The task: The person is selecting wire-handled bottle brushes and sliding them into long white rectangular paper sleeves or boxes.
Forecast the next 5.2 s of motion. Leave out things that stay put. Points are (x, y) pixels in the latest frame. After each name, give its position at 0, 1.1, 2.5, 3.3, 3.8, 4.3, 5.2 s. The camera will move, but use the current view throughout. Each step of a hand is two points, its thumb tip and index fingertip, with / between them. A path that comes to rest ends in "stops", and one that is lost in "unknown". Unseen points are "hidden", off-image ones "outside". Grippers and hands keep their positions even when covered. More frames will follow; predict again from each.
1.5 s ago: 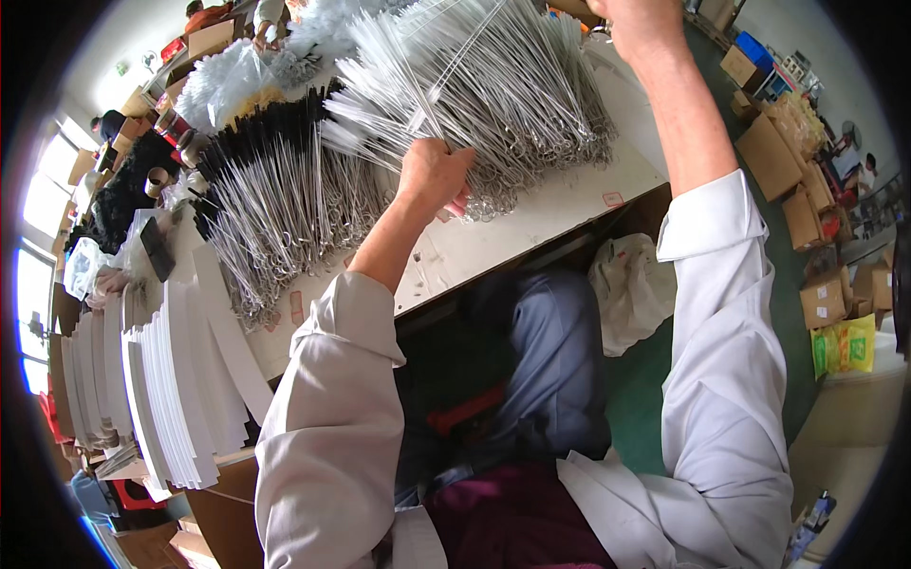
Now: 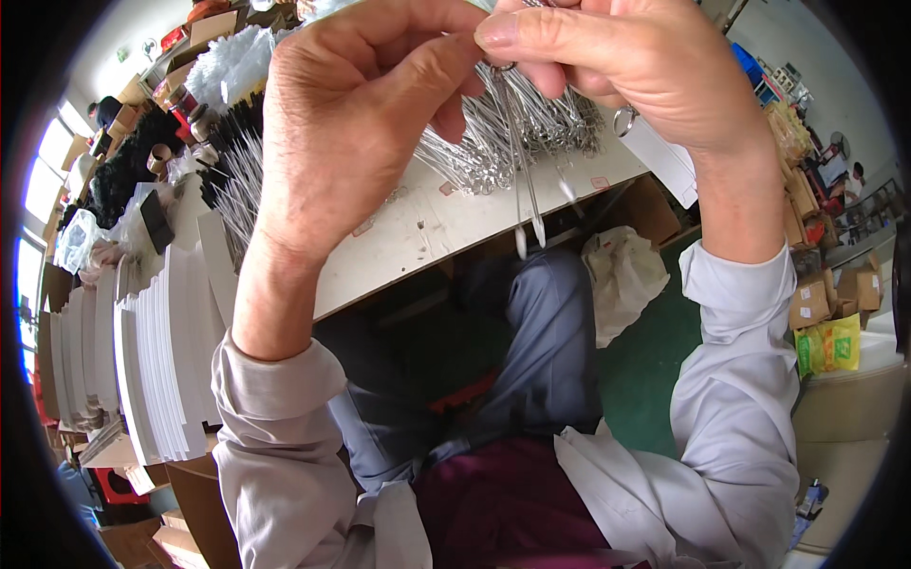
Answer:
bunch of wire-handled brushes: (512, 135) (401, 220) (385, 299) (377, 315) (383, 311) stops
left hand: (454, 39)/(475, 21) (306, 132)/(330, 142) (300, 232)/(308, 238) (294, 256)/(306, 253) (328, 310)/(341, 306) (417, 327)/(422, 328) (336, 318)/(325, 303)
right hand: (488, 17)/(509, 63) (425, 228)/(404, 280) (434, 337)/(424, 353) (409, 380)/(425, 381) (419, 368)/(444, 370) (417, 343)/(416, 332) (420, 340)/(416, 341)

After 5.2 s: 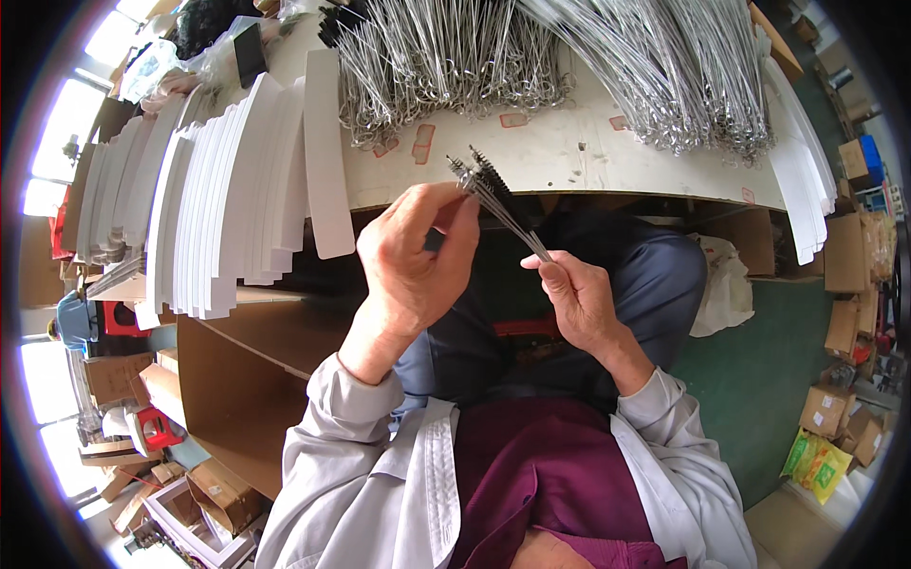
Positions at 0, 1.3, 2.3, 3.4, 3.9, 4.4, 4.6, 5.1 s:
bunch of wire-handled brushes: (515, 220) (517, 221) (513, 238) (485, 268) (499, 255) (520, 277) (521, 266) (565, 276)
long white paper box: (326, 152) (302, 157) (335, 164) (325, 164) (373, 181) (384, 196) (389, 203) (433, 246)
left hand: (466, 208)/(463, 185) (318, 190)/(316, 195) (374, 181)/(381, 157) (349, 159)/(382, 144) (417, 194)/(445, 187) (417, 199)/(448, 198) (442, 214)/(479, 215) (489, 336)/(488, 298)
right hand: (539, 266)/(528, 265) (542, 263)/(530, 270) (550, 271)/(540, 278) (530, 297)/(538, 295) (491, 268)/(513, 276) (508, 301)/(519, 273) (493, 274)/(505, 252) (534, 288)/(540, 278)

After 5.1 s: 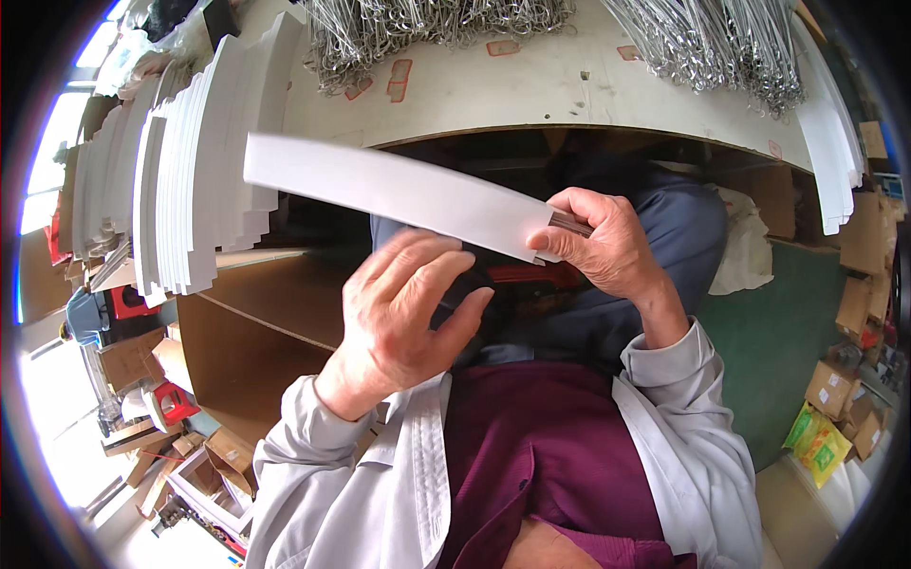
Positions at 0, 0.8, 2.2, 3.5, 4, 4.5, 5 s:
long white paper box: (406, 192) (492, 258) (487, 253) (492, 253) (486, 257) (486, 264) (491, 263)
left hand: (477, 293)/(472, 250) (499, 281)/(478, 234) (503, 269)/(474, 227) (515, 272)/(496, 201) (509, 274)/(489, 207) (506, 276)/(492, 215) (506, 272)/(480, 222)
right hand: (529, 236)/(538, 224) (514, 224)/(510, 203) (504, 252)/(501, 235) (528, 245)/(509, 232) (524, 241)/(514, 232) (506, 249)/(505, 225) (497, 243)/(492, 239)

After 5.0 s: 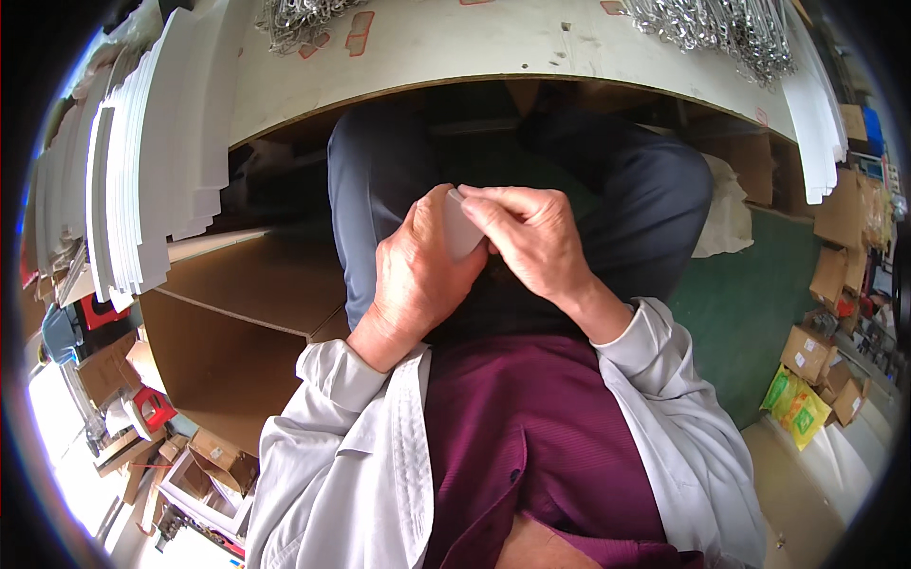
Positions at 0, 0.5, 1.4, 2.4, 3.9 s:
long white paper box: (463, 228) (461, 232) (452, 235) (456, 224) (161, 262)
left hand: (479, 237)/(448, 183) (481, 243)/(451, 192) (477, 242)/(444, 192) (471, 250)/(441, 207) (179, 216)/(159, 199)
right hand: (468, 205)/(463, 201) (472, 200)/(477, 206) (457, 234)/(457, 191) (485, 194)/(477, 159) (536, 47)/(534, 43)

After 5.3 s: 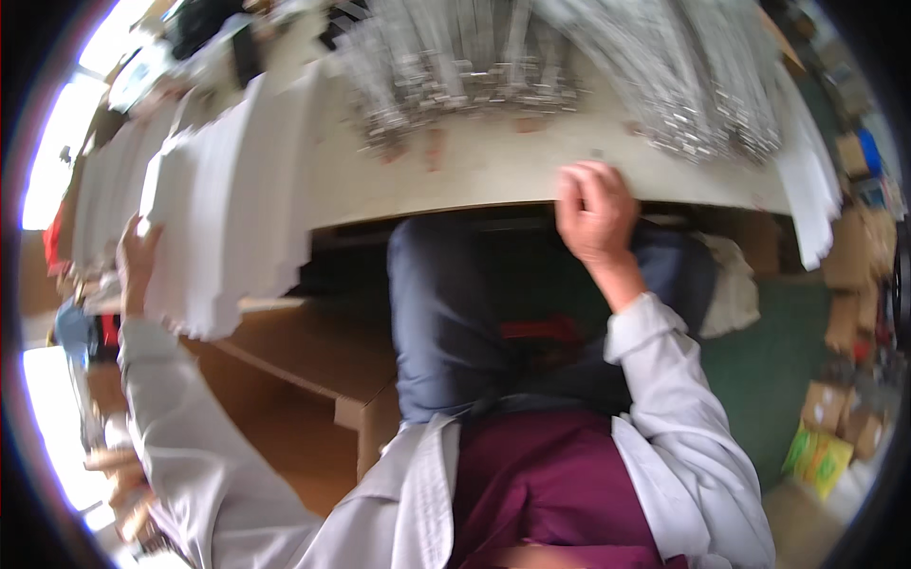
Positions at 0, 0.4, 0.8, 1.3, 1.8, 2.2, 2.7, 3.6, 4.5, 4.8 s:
long white paper box: (164, 239) (197, 201) (160, 236) stops
long white paper box: hidden hidden hidden (799, 186) (798, 189) (805, 227) (787, 223) (524, 247) (495, 260) (501, 266)
left hand: (155, 226)/(139, 215) (202, 173)/(186, 146) (447, 268)/(447, 242) (456, 251)/(455, 232) unknown
right hand: (569, 176)/(568, 171) (604, 198)/(608, 192) (783, 239)/(798, 232) (796, 237)/(814, 230) (801, 247)/(814, 241) (788, 290)/(803, 290) (744, 297)/(764, 282) (613, 290)/(630, 240) (606, 263)/(595, 259) (612, 258)/(589, 266)

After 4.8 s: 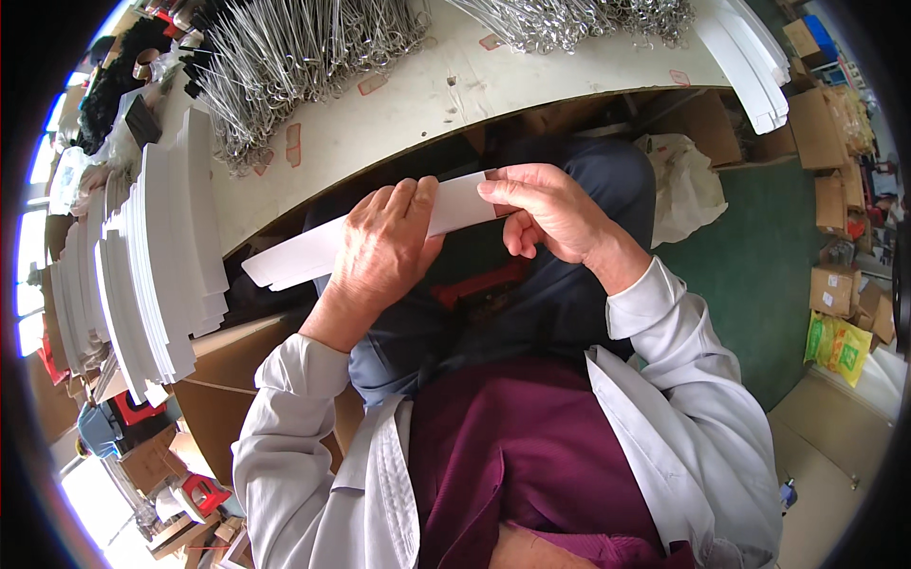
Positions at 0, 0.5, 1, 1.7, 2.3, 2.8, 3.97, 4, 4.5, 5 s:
long white paper box: (377, 232) (390, 226) (400, 217) (418, 186) (378, 131) (389, 133) (404, 217) (400, 234) (406, 265) (407, 266)
left hand: (432, 233)/(431, 176) (446, 224)/(448, 167) (429, 234)/(419, 176) (407, 227)/(388, 163) (384, 146)/(360, 105) (398, 161)/(360, 116) (394, 267)/(373, 216) (406, 270)/(383, 222) (425, 280)/(394, 248) (431, 283)/(398, 248)
right hand: (487, 182)/(473, 199) (471, 217)/(462, 161) (477, 217)/(460, 164) (478, 199)/(463, 137) (443, 125)/(418, 87) (441, 147)/(420, 95) (480, 170)/(445, 150) (472, 180)/(437, 161) (466, 231)/(463, 185) (455, 234)/(454, 198)

